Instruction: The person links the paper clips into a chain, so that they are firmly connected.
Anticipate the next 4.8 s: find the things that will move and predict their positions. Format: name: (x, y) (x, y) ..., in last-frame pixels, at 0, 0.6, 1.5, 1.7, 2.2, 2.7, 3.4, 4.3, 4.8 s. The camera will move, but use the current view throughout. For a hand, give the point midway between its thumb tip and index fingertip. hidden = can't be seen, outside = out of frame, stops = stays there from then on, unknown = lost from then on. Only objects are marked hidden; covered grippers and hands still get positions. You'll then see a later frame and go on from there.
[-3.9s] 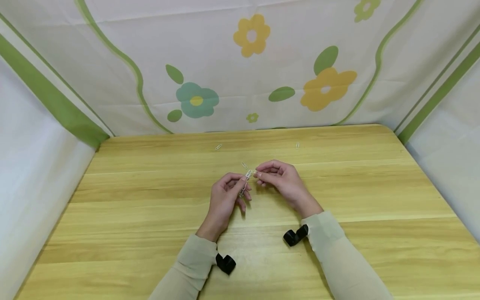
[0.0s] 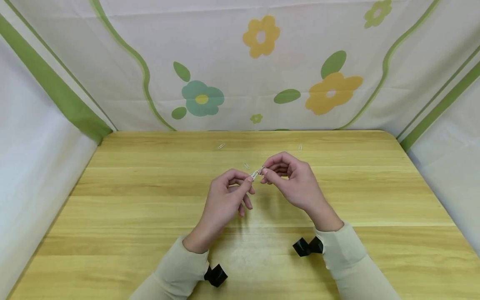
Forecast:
white paper clip chain: (251, 181) (248, 179) (253, 189) (249, 188) (228, 176) (231, 178) (235, 180) (241, 180) (245, 180)
white paper clip: (259, 171) (255, 172) (257, 176) (254, 175) (230, 164) (234, 167) (238, 169) (245, 169) (249, 169)
left hand: (253, 182) (249, 178) (256, 181) (250, 180) (227, 170) (230, 173) (234, 175) (241, 175) (246, 175)
right hand: (264, 171) (259, 175) (260, 174) (264, 172) (292, 169) (281, 169) (280, 178) (271, 174) (276, 171)

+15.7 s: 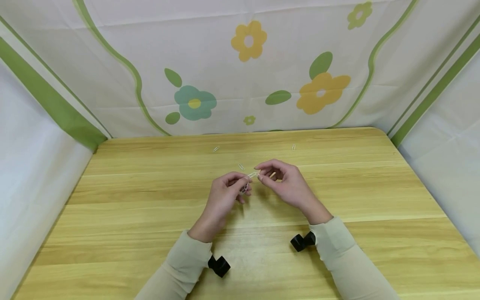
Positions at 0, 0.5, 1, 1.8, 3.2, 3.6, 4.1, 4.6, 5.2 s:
white paper clip chain: (245, 187) (252, 186) (237, 193) (154, 182) (239, 187) (245, 187) stops
white paper clip: (257, 173) (258, 179) (242, 174) (149, 161) (241, 173) hidden hidden hidden hidden
white paper clip: (227, 177) (227, 177) (227, 177) (227, 177) (250, 176) (252, 174) stops
left hand: (249, 180) (252, 180) (241, 181) (149, 166) (242, 180) (248, 181) stops
right hand: (257, 174) (262, 177) (260, 176) (227, 180) (252, 177) (254, 174) stops

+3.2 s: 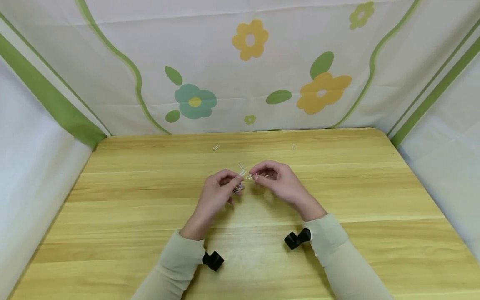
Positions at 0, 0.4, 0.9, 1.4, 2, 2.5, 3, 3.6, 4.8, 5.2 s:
right hand: (252, 176) (255, 173) (255, 171) (256, 171) (257, 171) (257, 169) (255, 167) (257, 171) (253, 179) (257, 177)

